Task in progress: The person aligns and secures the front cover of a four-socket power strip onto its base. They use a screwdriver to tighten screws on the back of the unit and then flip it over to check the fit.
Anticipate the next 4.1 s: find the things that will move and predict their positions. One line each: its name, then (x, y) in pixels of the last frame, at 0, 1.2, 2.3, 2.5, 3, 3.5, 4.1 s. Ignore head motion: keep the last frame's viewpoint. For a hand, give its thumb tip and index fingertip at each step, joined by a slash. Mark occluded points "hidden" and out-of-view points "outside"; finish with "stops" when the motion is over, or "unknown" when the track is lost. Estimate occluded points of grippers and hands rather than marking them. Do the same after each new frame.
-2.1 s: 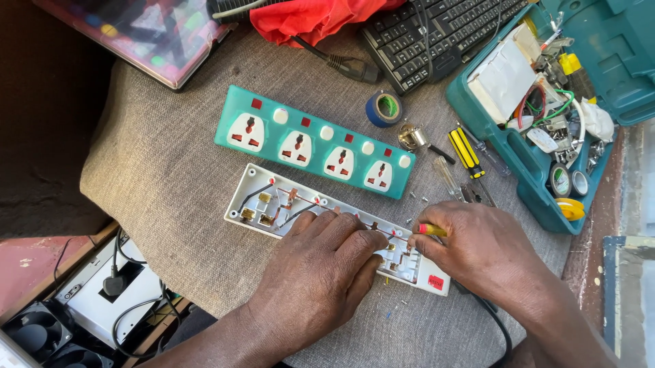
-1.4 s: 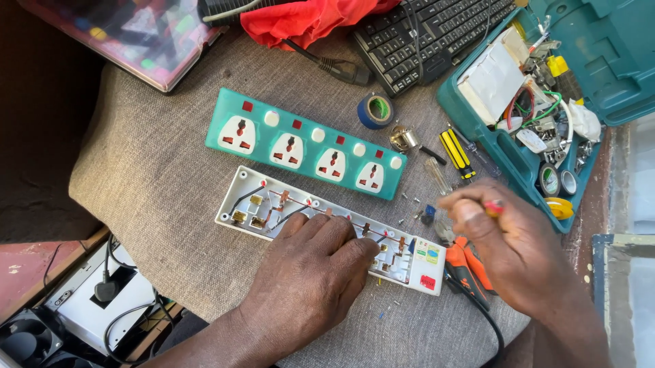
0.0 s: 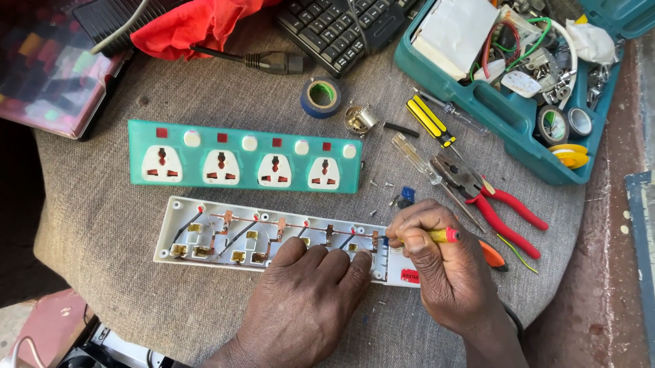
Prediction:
small yellow screwdriver with red cap: (432, 237) (435, 236) (435, 234) (436, 233) (438, 230) (440, 230) (446, 226)
left hand: (362, 283)/(363, 259) (364, 280)/(364, 258) (364, 243)/(358, 250) (365, 244)/(358, 251) (365, 241)/(360, 250) (366, 240)/(360, 250) (363, 215)/(357, 228)
right hand: (413, 235)/(402, 238) (415, 231)/(402, 236) (415, 232)/(403, 233) (417, 232)/(405, 233) (416, 228)/(406, 235) (421, 225)/(405, 232) (428, 224)/(409, 231)

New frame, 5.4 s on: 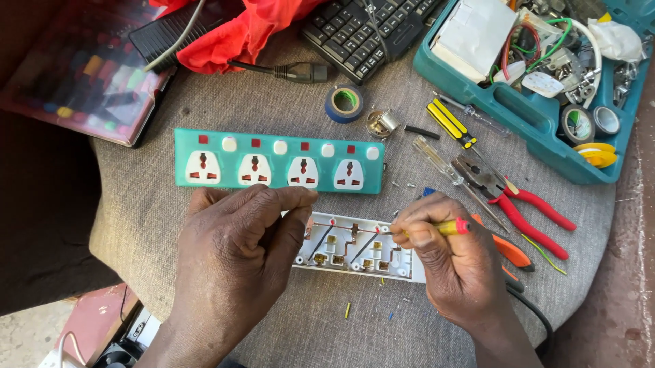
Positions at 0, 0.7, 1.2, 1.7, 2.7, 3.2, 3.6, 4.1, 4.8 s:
small yellow screwdriver with red cap: (440, 229) (416, 222) (404, 199) (344, 207) (348, 207) (348, 206) (341, 207) (359, 197) (385, 193)
left hand: (304, 208)/(310, 200) (217, 190)/(223, 177) (187, 196)/(195, 183) (227, 208)/(233, 199) (290, 233)/(300, 231) (300, 229)/(304, 231) (300, 227)/(291, 240) (303, 225)/(300, 230) (219, 197)/(229, 195)
right hand: (419, 228)/(406, 228) (395, 222)/(386, 222) (371, 208)/(362, 204) (314, 214)/(317, 219) (318, 213)/(321, 216) (318, 211)/(321, 217) (312, 214)/(317, 216) (328, 202)/(328, 207) (353, 193)/(348, 198)

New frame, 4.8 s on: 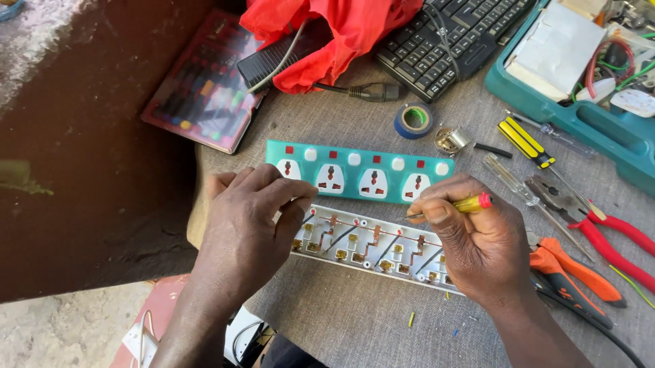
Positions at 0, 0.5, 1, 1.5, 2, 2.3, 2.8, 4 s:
teal power strip front cover: (356, 174) (356, 174) (357, 174) (367, 172) (370, 207) (368, 211) (379, 201) (375, 238)
small yellow screwdriver with red cap: (463, 205) (529, 187) (482, 175) (534, 176) (527, 215) (533, 217) (543, 226) (516, 263)
left hand: (305, 200)/(314, 198) (303, 196)/(311, 189) (269, 162)/(263, 140) (258, 161)/(257, 131) (270, 188)/(270, 153) (266, 187)/(271, 159) (293, 216)/(279, 151) (287, 260)/(296, 180)
right hand: (432, 203)/(423, 208) (495, 184)/(477, 171) (468, 170)/(462, 173) (495, 175)/(493, 150) (492, 219)/(475, 203) (500, 227)/(478, 203) (499, 258)/(496, 185) (470, 314)/(480, 247)

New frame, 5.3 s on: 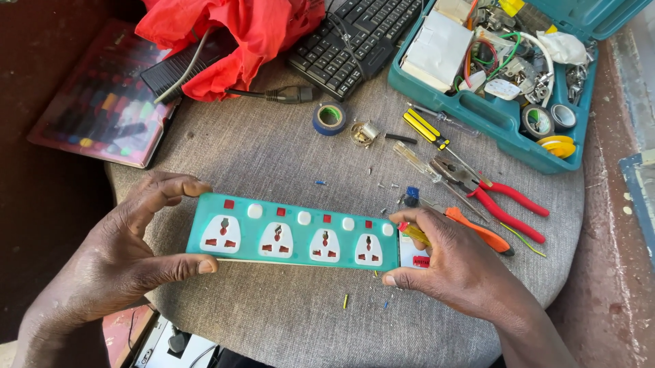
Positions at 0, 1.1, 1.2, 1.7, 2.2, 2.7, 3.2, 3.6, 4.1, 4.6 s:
teal power strip front cover: (296, 233) (298, 222) (302, 203) (299, 185) (300, 187) (311, 151) (322, 139) (316, 167) (307, 215) (314, 241)
white power strip base: (409, 256) (409, 256) (409, 256) (409, 256) (409, 256) (409, 256) (409, 256) (409, 256) (409, 256) (343, 246)
small yellow screwdriver with red cap: (416, 234) (428, 217) (443, 199) (442, 177) (450, 179) (464, 157) (476, 145) (460, 178) (446, 211) (452, 242)
left hand: (210, 268)/(209, 194) (217, 258)/(227, 177) (214, 245)/(224, 162) (212, 227)/(217, 146) (211, 229)/(214, 146) (190, 141)/(229, 133) (185, 116)/(219, 150) (201, 154)/(231, 136) (236, 257)/(237, 177) (314, 293)/(314, 206)
right hand: (389, 284)/(389, 227) (396, 266)/(397, 209) (403, 249)/(404, 196) (406, 224)/(400, 167) (407, 226)/(404, 165) (440, 157)/(403, 157) (454, 140)/(411, 154) (425, 202)/(400, 161) (408, 256)/(398, 193) (398, 288)/(396, 209)

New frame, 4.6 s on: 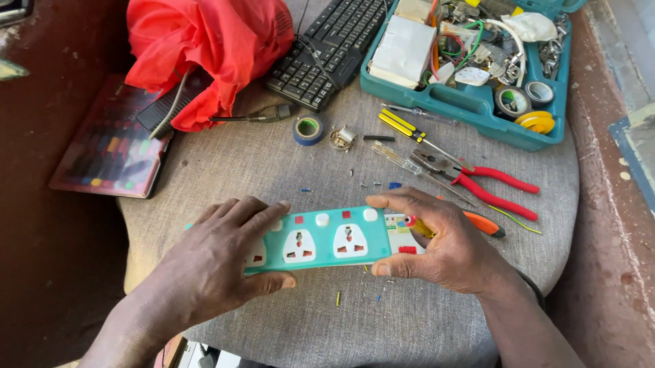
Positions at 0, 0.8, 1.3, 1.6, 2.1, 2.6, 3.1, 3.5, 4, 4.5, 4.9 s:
small yellow screwdriver with red cap: (421, 227) (426, 248) stops
left hand: (296, 290)/(291, 211) (294, 282)/(297, 207) stops
right hand: (374, 277)/(367, 203) (392, 275)/(404, 208) (389, 275)/(398, 210) stops

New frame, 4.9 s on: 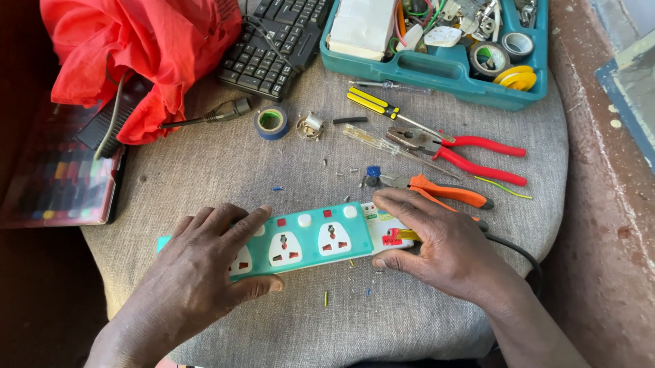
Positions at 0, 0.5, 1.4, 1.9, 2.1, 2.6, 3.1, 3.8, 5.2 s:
small yellow screwdriver with red cap: (406, 234) (402, 233) (405, 238) (407, 235) (407, 235) (408, 231) (408, 234) (361, 251) (359, 255)
left hand: (279, 287)/(270, 211) (278, 286)/(271, 210) (277, 288)/(273, 210) (280, 287)/(277, 214) (283, 286)/(277, 214) (290, 284)/(279, 218) (298, 280)/(280, 213) (313, 264)/(272, 211) (260, 278)/(236, 222)
right hand: (376, 264)/(375, 198) (376, 265)/(374, 199) (378, 265)/(376, 202) (377, 264)/(374, 201) (376, 266)/(373, 203) (372, 264)/(370, 202) (376, 265)/(371, 201) (340, 266)/(328, 210) (346, 269)/(325, 213)

